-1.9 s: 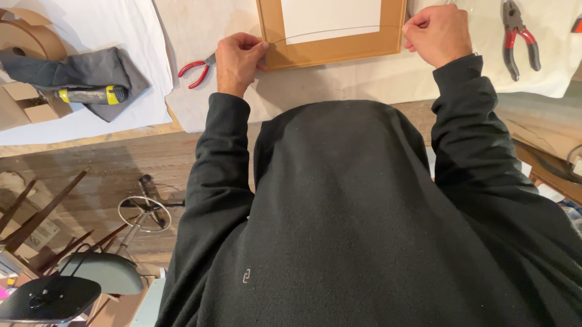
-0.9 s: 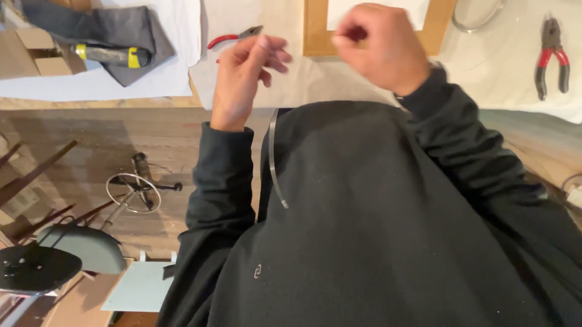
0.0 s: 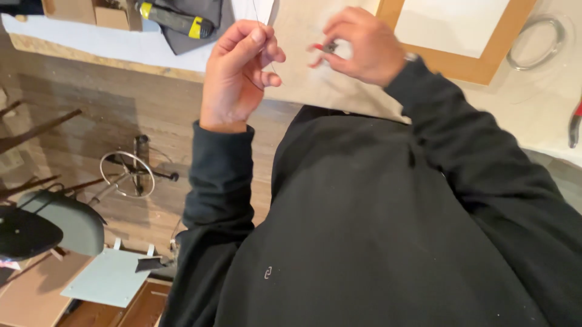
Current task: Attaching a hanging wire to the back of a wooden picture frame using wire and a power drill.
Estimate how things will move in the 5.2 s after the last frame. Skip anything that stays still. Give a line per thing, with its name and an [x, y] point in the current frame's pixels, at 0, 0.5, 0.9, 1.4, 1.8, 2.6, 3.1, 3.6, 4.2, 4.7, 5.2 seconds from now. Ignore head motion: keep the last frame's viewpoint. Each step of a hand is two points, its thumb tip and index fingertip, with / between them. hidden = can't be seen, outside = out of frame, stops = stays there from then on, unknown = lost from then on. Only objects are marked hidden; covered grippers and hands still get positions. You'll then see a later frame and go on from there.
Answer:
thin length of hanging wire: [260, 27] [351, 76] [334, 88] [339, 88] [338, 88] [340, 88] [349, 80] [366, 75] [375, 51] [473, 107] [470, 20]
small red-handled pliers: [325, 51] [422, 93] [489, 115] [505, 121] [507, 120] [504, 119] [493, 116] [493, 120] [487, 126] [484, 124] [521, 122]
left hand: [255, 32]/[263, 31] [401, 79]/[402, 77] [455, 103]/[461, 109] [474, 104]/[478, 108] [471, 104]/[476, 109] [467, 104]/[471, 107] [490, 112]/[493, 92] [512, 106]/[521, 107] [517, 108]/[514, 107] [517, 103]/[521, 103] [509, 118]/[500, 95]
right hand: [328, 52]/[333, 45] [415, 97]/[397, 111] [454, 121]/[452, 98] [469, 123]/[468, 118] [472, 123]/[465, 112] [472, 123]/[465, 118] [465, 112]/[480, 117] [465, 117]/[480, 122] [465, 125]/[471, 132] [466, 126]/[480, 127] [492, 120]/[491, 130]

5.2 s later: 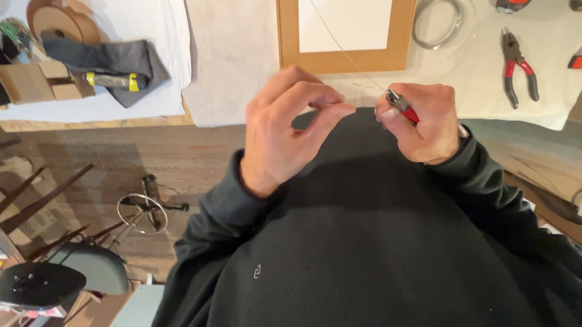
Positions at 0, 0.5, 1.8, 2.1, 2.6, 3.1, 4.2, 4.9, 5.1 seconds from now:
thin length of hanging wire: [326, 27] [323, 39] [376, 129] [292, 61] [395, 82] [261, 61] [373, 120] [380, 127] [390, 134]
small red-handled pliers: [402, 105] [397, 107] [388, 127] [395, 123] [397, 125] [394, 124] [389, 124] [389, 142] [396, 148]
left hand: [358, 112]/[342, 94] [364, 117]/[352, 105] [374, 116]/[374, 116] [384, 120]/[375, 117] [391, 118]/[396, 96] [374, 121]/[371, 117] [369, 121]/[365, 123] [379, 138]/[371, 140] [391, 137]/[382, 138]
right hand: [378, 109]/[383, 118] [373, 107]/[382, 123] [370, 142]/[373, 147] [375, 136]/[379, 145] [398, 147]/[372, 147] [392, 129]/[388, 145] [387, 136]/[388, 151] [405, 154]/[378, 169] [415, 158]/[387, 177]

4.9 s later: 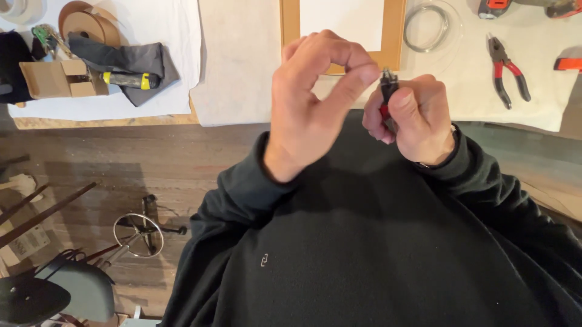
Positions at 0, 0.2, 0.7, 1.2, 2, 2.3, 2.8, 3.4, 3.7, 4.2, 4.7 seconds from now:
thin length of hanging wire: [379, 73] [388, 75] [328, 96] [326, 89] [390, 77] [344, 72] [338, 55] [286, 9] [286, 11] [364, 64] [279, 21]
small red-handled pliers: [388, 95] [394, 99] [395, 107] [391, 105] [398, 93] [395, 86] [392, 76] [405, 70] [404, 73] [399, 81] [398, 82]
left hand: [378, 76]/[371, 77] [388, 73]/[380, 62] [369, 105]/[371, 82] [377, 86]/[370, 90] [392, 68]/[388, 65] [375, 79]/[374, 53] [380, 50]/[375, 56] [395, 38]/[393, 19] [391, 37]/[395, 21] [384, 60]/[386, 38] [392, 56]/[383, 58]
right hand: [402, 95]/[378, 131] [412, 99]/[387, 136] [400, 105]/[390, 134] [402, 105]/[381, 134] [407, 92]/[392, 125] [404, 82]/[387, 119] [405, 68]/[383, 114] [424, 67]/[386, 106] [420, 68]/[388, 109] [409, 77]/[385, 111] [406, 77]/[388, 118]

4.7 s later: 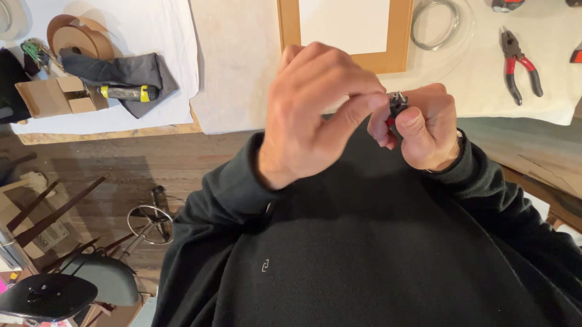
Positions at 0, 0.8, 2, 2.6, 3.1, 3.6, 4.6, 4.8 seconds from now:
thin length of hanging wire: [264, 56] [371, 81] [330, 92] [335, 100] [347, 104] [353, 104] [403, 38] [446, 40]
small red-handled pliers: [396, 111] [394, 96] [389, 101] [392, 109] [394, 120] [401, 124] [544, 100] [518, 90]
left hand: [386, 96]/[377, 96] [365, 76]/[356, 73] [369, 94]/[359, 90] [375, 110]/[358, 104] [384, 117]/[363, 114] [389, 120]/[371, 115] [481, 119]/[473, 110] [504, 111]/[502, 103]
right hand: [403, 112]/[386, 142] [384, 107]/[365, 123] [377, 115]/[377, 119] [375, 121]/[363, 115] [367, 130]/[371, 126] [378, 135]/[388, 132] [483, 124]/[486, 118] [478, 107]/[481, 107]

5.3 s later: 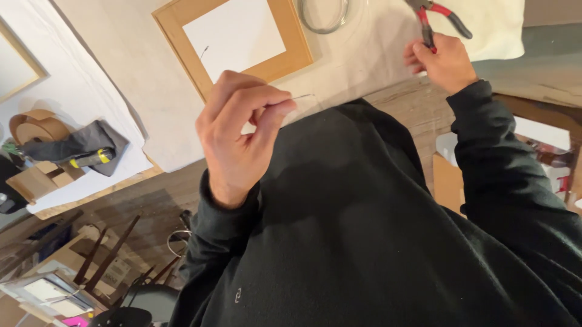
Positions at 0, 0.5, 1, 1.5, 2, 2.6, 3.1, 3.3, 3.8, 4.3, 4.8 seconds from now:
thin length of hanging wire: [207, 84] [271, 104] [164, 114] [141, 162] [115, 172] [134, 182] [141, 183] [142, 183] [139, 184] [138, 188] [90, 171]
small red-handled pliers: [427, 38] [382, 66] stops
large red-and-black pliers: [435, 11] [429, 7] [446, 6] outside [273, 96] [230, 114] [231, 115] [230, 115] [232, 117] [222, 126] [428, 26]
left hand: [291, 98]/[285, 101] [293, 94]/[285, 96] [263, 107]/[250, 114] [168, 155]/[157, 163] [138, 163]/[127, 169] [157, 182]/[160, 183] [152, 188]/[160, 185] [152, 189]/[161, 185] [150, 190]/[159, 186] [156, 191]/[158, 190] [173, 169]/[160, 170]
right hand: [416, 50]/[410, 53] [419, 23]/[439, 4] outside [402, 13]/[388, 42] [260, 120]/[255, 127] [221, 114]/[183, 88] [231, 99]/[182, 89] [231, 96]/[186, 89] [231, 98]/[207, 95] [218, 105]/[196, 97] [422, 44]/[435, 27]

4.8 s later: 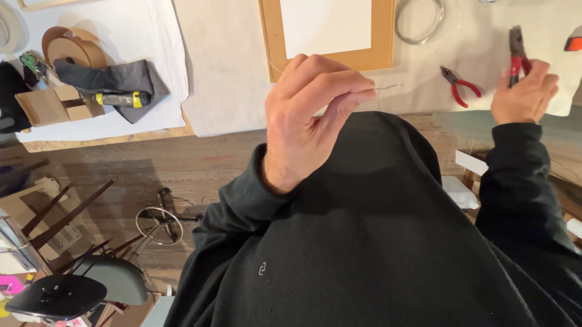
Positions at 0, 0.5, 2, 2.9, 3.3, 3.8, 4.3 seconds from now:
thin length of hanging wire: [277, 71] [294, 65] [282, 81] [283, 83] [323, 120] [289, 96] [341, 112]
left hand: [372, 92]/[369, 86] [392, 90]/[393, 83] [373, 90]/[369, 88] [318, 84]/[310, 91] [359, 96]/[359, 104] [366, 95]/[368, 105] [361, 100]/[356, 100]
right hand: [503, 74]/[524, 61] [425, 86]/[425, 77] [400, 80]/[397, 82] [396, 85]/[405, 95] [389, 83]/[403, 93] [375, 93]/[389, 101] [508, 77]/[541, 62]

